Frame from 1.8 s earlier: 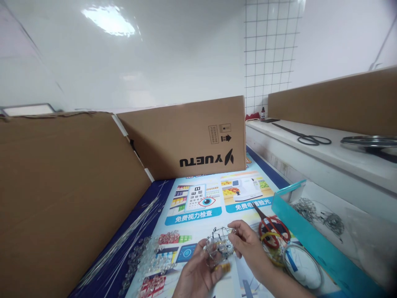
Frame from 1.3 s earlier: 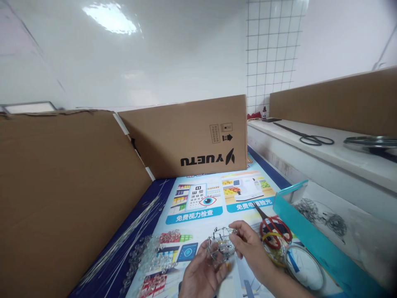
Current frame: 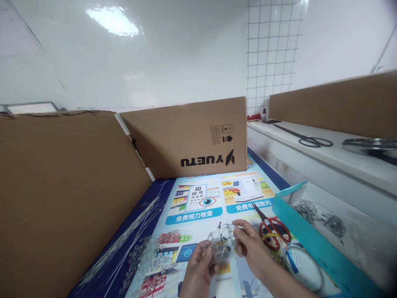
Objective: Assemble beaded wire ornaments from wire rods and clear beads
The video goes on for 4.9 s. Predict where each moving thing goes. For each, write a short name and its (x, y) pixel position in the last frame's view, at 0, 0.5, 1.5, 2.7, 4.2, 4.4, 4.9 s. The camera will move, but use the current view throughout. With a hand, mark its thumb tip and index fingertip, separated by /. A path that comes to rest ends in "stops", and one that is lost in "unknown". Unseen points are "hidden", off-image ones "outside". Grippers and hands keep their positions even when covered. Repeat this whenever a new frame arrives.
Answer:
beaded wire ornament: (221, 242) (218, 239) (218, 247) stops
left hand: (213, 247)/(210, 243) (204, 244)/(200, 238) (206, 251)/(203, 243) (201, 246)/(200, 251) (199, 246)/(197, 251) (198, 246)/(195, 252) (204, 251)/(200, 250)
right hand: (237, 228)/(235, 225) (234, 239)/(232, 227) (233, 251)/(234, 242) (229, 240)/(225, 236) (229, 238)/(228, 239) stops

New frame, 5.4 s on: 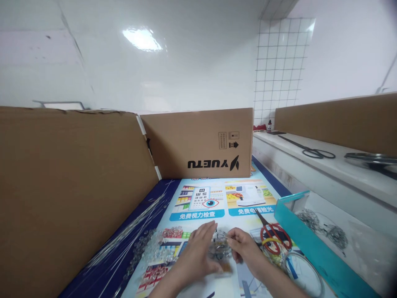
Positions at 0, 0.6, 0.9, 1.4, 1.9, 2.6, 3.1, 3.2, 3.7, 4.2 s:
beaded wire ornament: (220, 246) (226, 244) (225, 244) (226, 245) (225, 240) (220, 238) stops
left hand: (219, 272)/(218, 225) (228, 253)/(225, 243) (226, 259)/(223, 243) (225, 263)/(223, 240) (221, 264)/(224, 226) (211, 242)/(209, 232) (209, 244)/(210, 241) (210, 244)/(211, 241) (213, 246)/(212, 243) (210, 239)/(207, 239)
right hand: (228, 239)/(230, 241) (231, 236)/(231, 241) (232, 237)/(231, 241) (231, 237)/(231, 240) (234, 233)/(233, 236) stops

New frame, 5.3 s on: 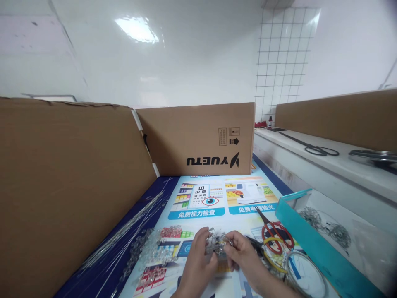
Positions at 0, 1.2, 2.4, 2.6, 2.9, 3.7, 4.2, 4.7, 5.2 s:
left hand: (210, 254)/(212, 232) (211, 245)/(214, 240) (211, 248)/(208, 245) (208, 247)/(207, 244) (208, 247)/(207, 245) (210, 245)/(207, 242) (211, 250)/(210, 246) (212, 248)/(209, 242) (211, 245)/(208, 242)
right hand: (225, 245)/(226, 244) (230, 237)/(226, 233) (234, 237)/(232, 239) (234, 239)/(231, 240) (234, 240)/(232, 239) (232, 241)/(230, 238) (230, 242)/(226, 236) (231, 241)/(228, 236) (230, 248)/(229, 235)

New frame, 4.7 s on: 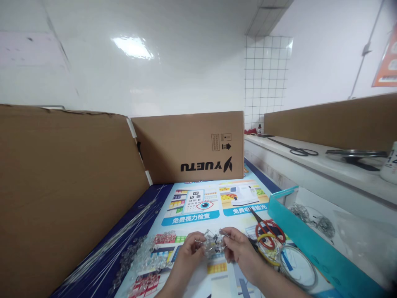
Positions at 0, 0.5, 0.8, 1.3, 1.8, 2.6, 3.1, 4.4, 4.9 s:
beaded wire ornament: (213, 244) (214, 244) (213, 241) (212, 241) (211, 240) (211, 238) (212, 237) (208, 235) (209, 234)
left hand: (207, 246)/(205, 241) (206, 243)/(203, 241) (202, 241)/(200, 238) stops
right hand: (225, 237)/(222, 233) (225, 243)/(223, 232) (224, 241)/(225, 230) (224, 247)/(223, 228) (224, 246)/(224, 227) (228, 240)/(230, 231) (226, 243)/(227, 235) (226, 247)/(222, 241) (225, 245)/(223, 245)

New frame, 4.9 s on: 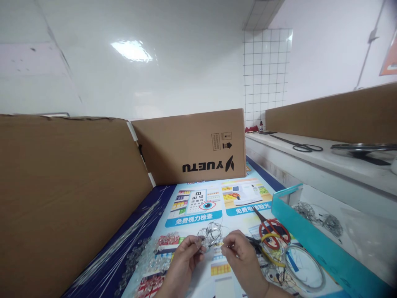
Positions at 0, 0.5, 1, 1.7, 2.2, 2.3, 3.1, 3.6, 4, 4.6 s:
beaded wire ornament: (211, 236) (212, 238) (213, 238) (213, 239) (215, 239) (215, 239) (216, 237) (213, 237) (213, 245) (214, 248)
left hand: (202, 242)/(200, 243) (204, 242)/(201, 245) (207, 244)/(202, 247) (206, 244)/(201, 247) (209, 245)/(203, 250) (209, 245)/(204, 250) (207, 245)/(204, 247) (201, 245)/(200, 230) (210, 253)/(216, 245) (209, 253)/(216, 249)
right hand: (227, 247)/(225, 247) (227, 247)/(226, 247) (228, 245)/(228, 244) (230, 245)/(228, 243) (231, 246)/(228, 243) (231, 247)/(228, 243) (229, 241)/(231, 239) (227, 241)/(229, 240) (227, 247)/(224, 249) (224, 252)/(222, 254)

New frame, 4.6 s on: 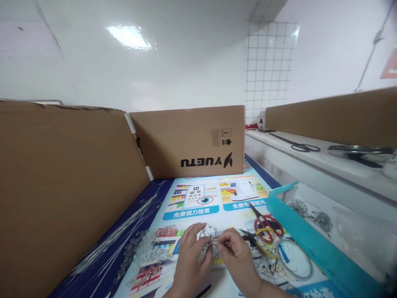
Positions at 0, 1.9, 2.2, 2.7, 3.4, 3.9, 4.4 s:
beaded wire ornament: (211, 241) (208, 235) (212, 241) (216, 247) (215, 251) stops
black pliers: (251, 238) (231, 254) (226, 242) (225, 242) (225, 245) stops
right hand: (220, 245)/(219, 246) (240, 251)/(232, 245) (236, 240)/(229, 233) (238, 242)/(229, 233) (238, 244)/(229, 235) stops

